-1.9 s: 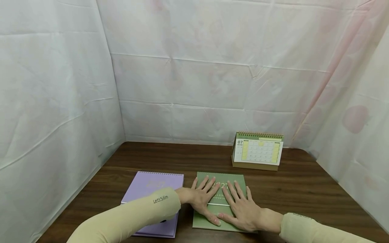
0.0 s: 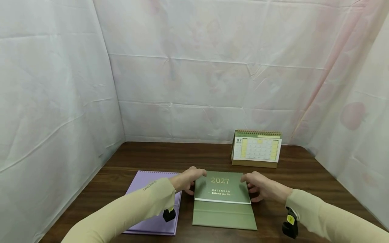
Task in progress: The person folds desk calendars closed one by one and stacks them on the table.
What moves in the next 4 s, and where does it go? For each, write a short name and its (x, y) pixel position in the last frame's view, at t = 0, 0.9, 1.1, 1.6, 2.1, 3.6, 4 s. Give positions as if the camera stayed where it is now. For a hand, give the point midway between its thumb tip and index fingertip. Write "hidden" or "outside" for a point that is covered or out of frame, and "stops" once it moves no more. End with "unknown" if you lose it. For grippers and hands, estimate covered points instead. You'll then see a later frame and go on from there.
green 2027 desk calendar: (222, 198) (213, 191) (207, 190) (189, 189) (172, 190) (152, 196) hidden
left hand: (200, 175) (189, 168) (183, 168) (167, 167) (153, 161) (138, 163) unknown
right hand: (245, 182) (237, 179) (231, 176) (214, 174) (201, 174) (180, 178) unknown

